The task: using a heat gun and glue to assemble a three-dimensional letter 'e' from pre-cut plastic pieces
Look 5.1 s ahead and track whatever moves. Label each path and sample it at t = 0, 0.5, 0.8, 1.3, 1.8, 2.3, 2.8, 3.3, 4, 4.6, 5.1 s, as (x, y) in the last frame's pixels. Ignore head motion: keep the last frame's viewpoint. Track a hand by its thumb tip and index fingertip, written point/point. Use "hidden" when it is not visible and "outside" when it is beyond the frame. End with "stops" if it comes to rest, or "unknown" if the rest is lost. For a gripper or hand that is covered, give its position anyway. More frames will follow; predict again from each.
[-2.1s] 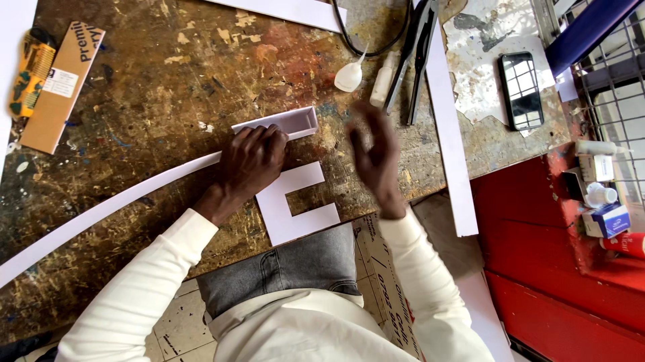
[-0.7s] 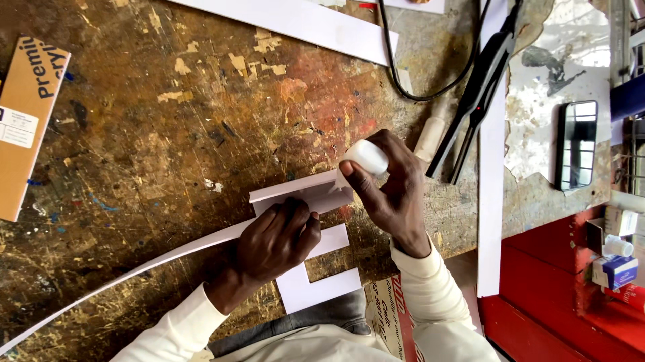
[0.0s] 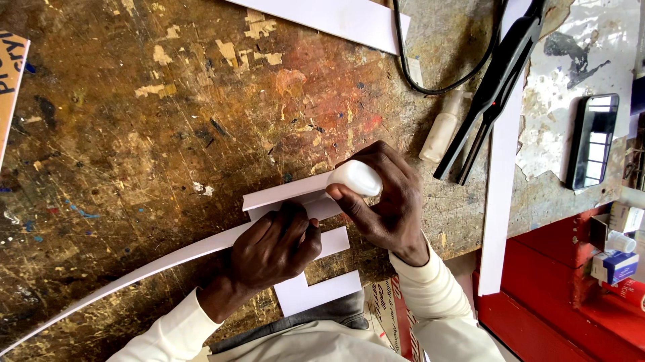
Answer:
white glue bottle with long nozzle: (356, 179) (362, 181) (365, 182) (367, 183) (356, 173) (413, 176) (369, 201) (367, 202) (366, 198) (366, 196) (434, 209)
long bent white plastic strip: (176, 257) (179, 256) (177, 261) (175, 259) (168, 269) (132, 296) (123, 295) (125, 286) (125, 297) (128, 290) (149, 270)
left hand: (306, 223)/(315, 225) (313, 223)/(312, 222) (312, 221)/(310, 223) (313, 224)/(312, 221) (313, 222)/(309, 228) (305, 213)/(302, 224) (297, 214)/(303, 223) (250, 221)/(267, 221) (274, 224)/(276, 234) (275, 221)/(278, 230) (295, 209)/(297, 215)
right hand: (329, 183)/(343, 168) (336, 185)/(352, 169) (338, 185)/(353, 168) (339, 186)/(354, 168) (333, 182)/(342, 159) (392, 189)/(421, 162) (337, 214)/(354, 192) (339, 213)/(349, 199) (334, 214)/(342, 200) (335, 212)/(341, 195) (401, 222)/(425, 191)

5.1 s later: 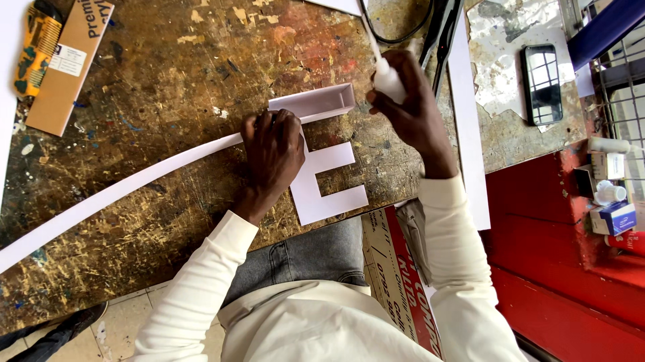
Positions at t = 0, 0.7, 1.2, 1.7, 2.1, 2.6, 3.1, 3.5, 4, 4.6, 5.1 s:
white glue bottle with long nozzle: (388, 80) (414, 56) (348, 55) (340, 70) (339, 72) (348, 65) (371, 50) (360, 37) (338, 45) stops
small translucent spray bottle: (406, 66) (406, 66) (406, 66) (406, 66) (406, 66) (406, 66) (406, 66) (406, 66) (406, 66) (401, 54) (385, 69)
long bent white plastic strip: (179, 160) (183, 157) (189, 150) (207, 136) (209, 139) (210, 140) (206, 139) (200, 147) (199, 149) (173, 163) (169, 160)
right hand: (365, 94)/(379, 68) (411, 57)/(416, 46) (327, 58)/(339, 55) (320, 71)/(333, 66) (319, 75)/(332, 69) (326, 66)/(338, 61) (357, 45)/(367, 50) (342, 43)/(354, 17) (347, 60)/(362, 10) (379, 58)/(406, 47) (389, 63)/(375, 86)

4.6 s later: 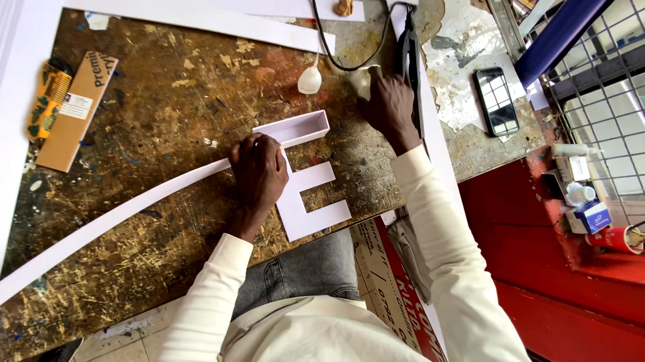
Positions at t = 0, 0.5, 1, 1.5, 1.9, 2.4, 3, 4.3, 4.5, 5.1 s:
small translucent spray bottle: (367, 83) (352, 96) (346, 104) (358, 99) (363, 103) (360, 86) (387, 77) stops
black corded heating tongs: (408, 58) (408, 58) (408, 58) (408, 58) (408, 58) (408, 58) (406, 65) (412, 84) (377, 99) (333, 107)
long bent white plastic strip: (169, 187) (166, 185) (164, 192) (161, 192) (161, 191) (156, 198) (158, 194) (160, 193) (159, 194) (166, 189)
right hand: (348, 88)/(370, 78) (353, 90)/(345, 111) (330, 97)/(349, 111) (345, 89)/(356, 107) (348, 97)/(361, 112) (350, 94)/(359, 81) (392, 72)/(421, 55) (373, 92)/(385, 62) (345, 116)/(349, 97) (324, 131)/(334, 109)

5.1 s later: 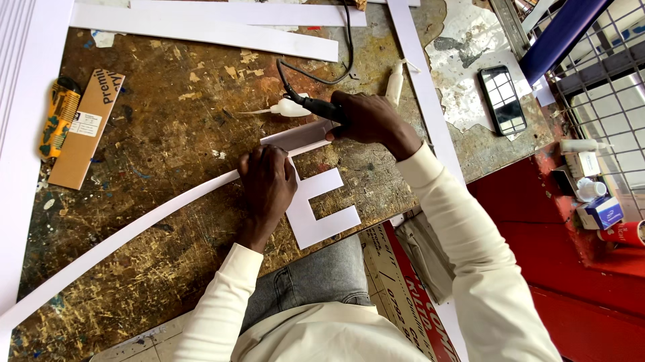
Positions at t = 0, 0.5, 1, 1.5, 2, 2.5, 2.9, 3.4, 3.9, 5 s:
black corded heating tongs: (338, 114) (337, 116) (384, 117) (387, 149) (415, 127) (335, 103) (331, 102) (329, 118) (315, 115) (331, 151)
long bent white plastic strip: (175, 202) (178, 201) (168, 211) (169, 210) (173, 206) (177, 203) (180, 202) (194, 186) (197, 181) (190, 186)
left hand: (284, 160)/(286, 157) (284, 158)/(286, 157) (285, 160)/(287, 156) (284, 160)/(286, 156) (281, 161)/(285, 157) (283, 159)/(285, 155) (288, 163)/(291, 154) (284, 160)/(287, 155) (286, 161)/(286, 150) (281, 160)/(288, 141)
right hand: (330, 137)/(339, 115) (329, 137)/(340, 119) (351, 140)/(361, 97) (360, 180)/(356, 143) (371, 163)/(365, 116) (311, 161)/(313, 150) (308, 155)/(301, 136) (318, 158)/(307, 110) (302, 107)/(300, 119) (293, 155)/(301, 143)

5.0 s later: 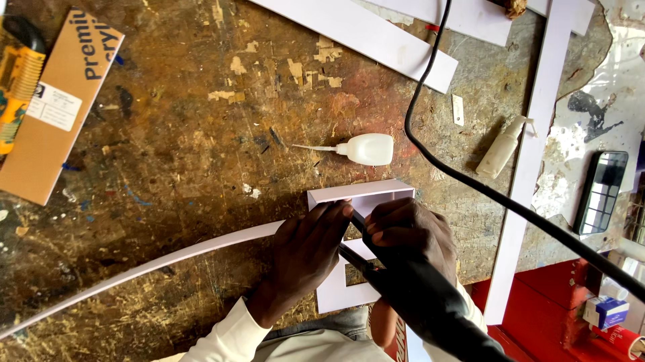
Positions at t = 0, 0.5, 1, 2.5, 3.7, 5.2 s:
black corded heating tongs: (418, 292) (408, 271) (400, 276) (396, 302) (401, 317) (411, 324)
long bent white plastic strip: (205, 246) (188, 250) (175, 268) (161, 258) (163, 253) (162, 248)
left hand: (330, 228)/(348, 210) (322, 218)/(343, 196) (350, 225)/(352, 197) (340, 217)/(345, 190) (342, 218)/(342, 187) (335, 210)/(337, 191)
right hand: (353, 243)/(371, 238) (351, 280)/(354, 236) (385, 344)/(367, 241) (416, 328)/(390, 272) (424, 348)/(393, 287) (428, 359)/(405, 297)

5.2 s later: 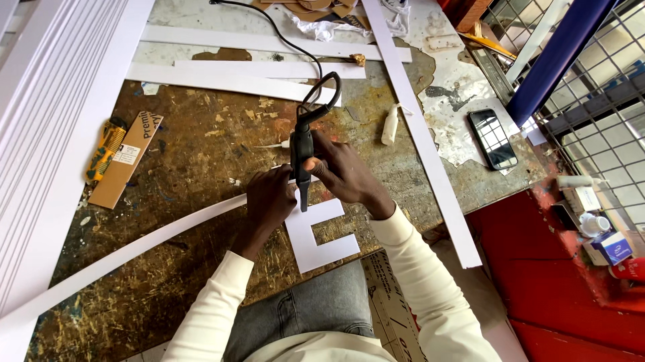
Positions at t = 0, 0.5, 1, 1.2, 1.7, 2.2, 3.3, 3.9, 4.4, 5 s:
black corded heating tongs: (301, 156) (300, 153) (299, 152) (299, 152) (300, 152) (298, 153) (296, 154) (303, 135) (315, 129) (314, 129)
long bent white plastic strip: (181, 224) (182, 225) (182, 222) (182, 226) (183, 223) (184, 231) (182, 229) (182, 208) (192, 224) (192, 238)
white plastic letter E: (310, 215) (310, 215) (310, 215) (310, 215) (310, 215) (310, 215) (310, 215) (305, 203) (318, 197) (320, 197)
left hand: (294, 187)/(291, 172) (296, 184)/(289, 168) (297, 184)/(288, 166) (297, 185)/(289, 163) (296, 184)/(288, 161) (298, 186)/(288, 165) (290, 189)/(291, 161) (296, 171)/(294, 136) (306, 169)/(301, 134) (303, 171)/(300, 135)
right hand: (307, 159)/(303, 156) (306, 154)/(304, 155) (306, 153)/(303, 155) (306, 154)/(303, 155) (307, 153)/(303, 156) (304, 153)/(298, 152) (301, 155)/(292, 145) (312, 135)/(305, 132) (322, 130)/(313, 121) (323, 130)/(313, 127)

